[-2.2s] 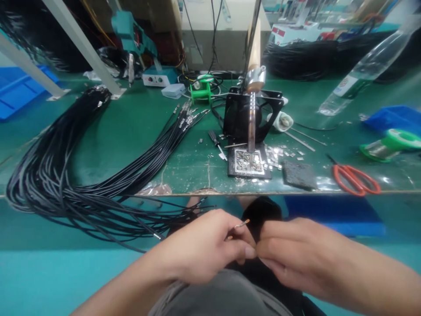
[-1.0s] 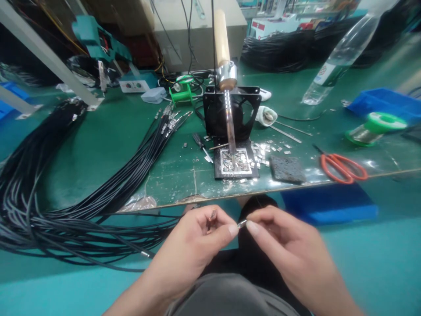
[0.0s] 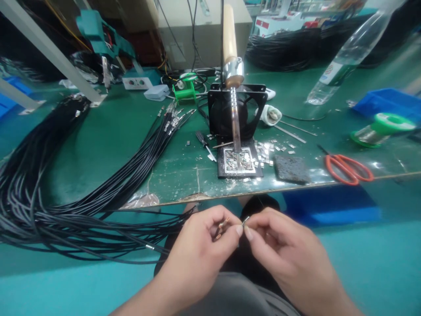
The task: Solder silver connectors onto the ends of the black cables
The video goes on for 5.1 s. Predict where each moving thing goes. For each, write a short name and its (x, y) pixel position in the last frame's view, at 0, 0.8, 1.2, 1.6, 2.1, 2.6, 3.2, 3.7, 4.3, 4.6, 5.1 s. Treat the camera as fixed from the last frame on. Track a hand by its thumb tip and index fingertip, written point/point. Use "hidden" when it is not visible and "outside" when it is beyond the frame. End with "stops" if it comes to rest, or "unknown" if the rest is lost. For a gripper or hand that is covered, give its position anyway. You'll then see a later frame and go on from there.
black cable with silver connector: (245, 223) (245, 228) (244, 226) (244, 228) (244, 227) (243, 226) (244, 230) (243, 234) (242, 235) (244, 229) (245, 230)
black cable with silver connector: (218, 230) (213, 222) (212, 219) (213, 222) (214, 222) (215, 219) (217, 217) (217, 218) (213, 220) stops
left hand: (243, 227)/(241, 237) (244, 231)/(239, 239) (242, 236)/(237, 233) (246, 228)/(236, 235) (244, 226)/(235, 234) (245, 225)/(236, 232) (247, 231)/(234, 238) (245, 235)/(233, 240) (249, 235)/(230, 241) (253, 231)/(233, 236) (247, 224)/(236, 235)
right hand: (250, 228)/(246, 238) (257, 226)/(251, 230) (247, 222)/(248, 239) (247, 223)/(249, 240) (247, 223)/(248, 238) (247, 221)/(247, 236) (267, 233)/(247, 226) (275, 242)/(249, 234) (269, 240)/(248, 232) (251, 227)/(245, 234) (250, 227)/(250, 242)

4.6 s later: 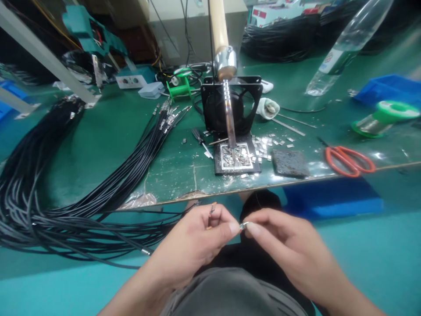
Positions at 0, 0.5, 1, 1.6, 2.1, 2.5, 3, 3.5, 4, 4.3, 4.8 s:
black cable with silver connector: (242, 226) (242, 227) (242, 226) (241, 222) (239, 220) (239, 222) (239, 223) (240, 221) (240, 222) (241, 218) (240, 195)
black cable with silver connector: (210, 217) (213, 219) (213, 221) (211, 216) (210, 215) (210, 216) (211, 217) (211, 216) (212, 215) (210, 213) (209, 191)
left hand: (250, 228)/(230, 233) (244, 221)/(234, 232) (242, 223)/(235, 234) (239, 221)/(235, 229) (237, 224)/(233, 229) (237, 223)/(234, 228) (238, 225)/(234, 230) (237, 224)/(234, 230) (237, 222)/(234, 230) (236, 218)/(232, 226) (234, 196)/(231, 204)
right hand: (249, 224)/(244, 230) (248, 224)/(249, 239) (246, 222)/(248, 237) (245, 217)/(246, 233) (238, 215)/(240, 229) (238, 221)/(240, 230) (238, 219)/(242, 232) (239, 218)/(241, 231) (239, 218)/(242, 231) (250, 217)/(250, 219) (265, 206)/(251, 194)

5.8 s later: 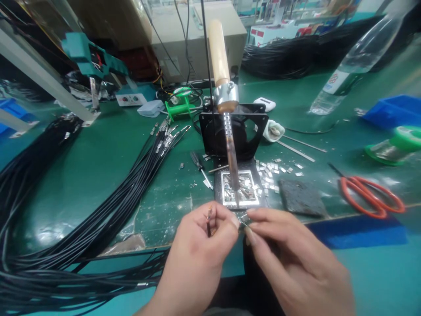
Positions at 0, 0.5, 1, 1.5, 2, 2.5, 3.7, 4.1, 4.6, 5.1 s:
black cable with silver connector: (242, 219) (242, 219) (242, 216) (241, 215) (242, 213) stops
black cable with silver connector: (209, 225) (209, 223) (209, 222) (209, 219) (209, 217) (207, 214) (207, 212) (206, 211) (207, 213) (208, 209)
short piece of solder wire: (244, 224) (243, 223) (243, 220) (243, 218) (243, 217) (242, 214) (243, 213) (243, 214) (247, 208) (244, 206)
left hand: (235, 219)/(231, 234) (235, 219)/(233, 231) (233, 219)/(232, 229) (234, 217)/(232, 228) (235, 215)/(231, 227) (236, 209)/(230, 223) (236, 208)/(228, 222) (237, 208)/(229, 222) (238, 209)/(231, 223) (242, 209)/(231, 221)
right hand: (256, 234)/(252, 236) (255, 232)/(250, 235) (253, 229)/(250, 232) (254, 226)/(249, 228) (254, 224)/(249, 227) (251, 222)/(246, 224) (254, 219)/(247, 222) (254, 221)/(248, 223) (250, 209)/(250, 219) (243, 204)/(251, 217)

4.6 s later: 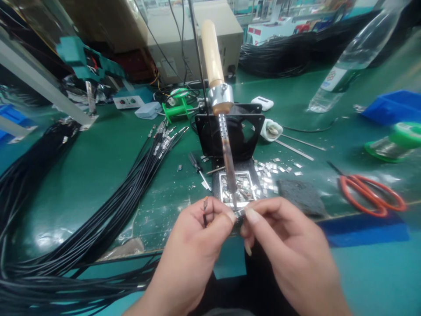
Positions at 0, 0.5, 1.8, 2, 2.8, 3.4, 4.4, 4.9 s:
black cable with silver connector: (239, 214) (237, 214) (238, 213) (239, 214) (244, 251) (249, 279) (253, 293) outside
black cable with silver connector: (205, 216) (205, 212) (204, 212) (205, 213) (210, 254) (213, 277) (175, 254) (231, 291)
short piece of solder wire: (245, 210) (241, 209) (241, 208) (242, 209) (251, 238) (257, 259) (283, 281) hidden
left hand: (236, 211)/(229, 226) (240, 211)/(229, 224) (238, 212)/(227, 227) (239, 214)/(227, 228) (244, 247)/(236, 267) (248, 273)/(235, 294) (207, 250)/(208, 261) outside/(242, 305)
right hand: (247, 211)/(248, 222) (240, 206)/(249, 219) (241, 206)/(247, 218) (242, 209)/(248, 221) (255, 251)/(260, 264) (257, 266)/(264, 282) (283, 289)/(286, 301) (255, 310)/(251, 300)

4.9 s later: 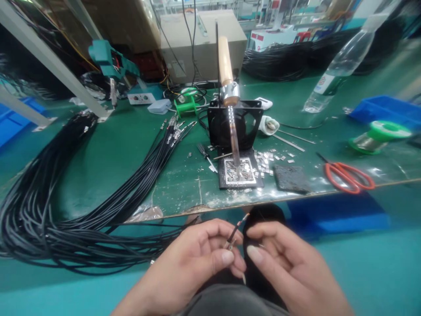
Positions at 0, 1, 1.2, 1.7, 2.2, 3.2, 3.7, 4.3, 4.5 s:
black cable with silver connector: (234, 233) (233, 234) (234, 235) (209, 233) (231, 237) (219, 208) (224, 212) (224, 214) (233, 216)
dark gray sponge pad: (291, 178) (291, 178) (291, 178) (291, 178) (291, 178) (240, 200) (240, 197) (262, 198) (288, 181)
left hand: (238, 253)/(241, 243) (240, 255)/(234, 265) (240, 257)/(234, 268) (210, 231)/(211, 237) (237, 238)/(239, 256) (223, 211)/(233, 222) (223, 219)/(235, 225) (225, 219)/(232, 231) (234, 221)/(235, 224)
right hand: (251, 244)/(248, 246) (237, 234)/(248, 256) (238, 236)/(248, 256) (247, 228)/(258, 250) (272, 198)/(276, 209) (245, 196)/(243, 196) (246, 200)/(246, 196) (267, 196)/(267, 192) (297, 178)/(303, 176)

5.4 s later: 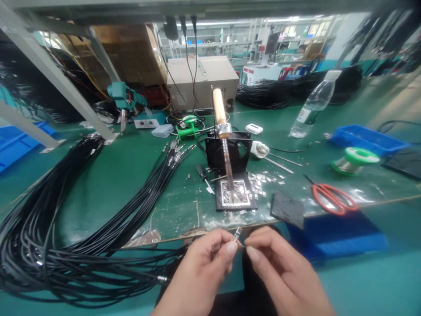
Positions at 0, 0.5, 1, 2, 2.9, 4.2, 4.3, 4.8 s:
black cable with silver connector: (235, 240) (235, 237) (236, 230) (237, 217) (235, 208) (235, 202) stops
short piece of solder wire: (243, 246) (239, 243) (242, 229) (239, 217) (238, 211) (237, 205) stops
left hand: (237, 239)/(235, 255) (238, 238)/(230, 259) (239, 226)/(234, 249) (237, 216)/(233, 237) (237, 207)/(230, 221) (235, 205)/(229, 217) stops
right hand: (250, 248)/(244, 256) (245, 246)/(242, 252) (249, 232)/(247, 241) (247, 220)/(244, 223) (245, 214)/(243, 219) (243, 209)/(242, 213) stops

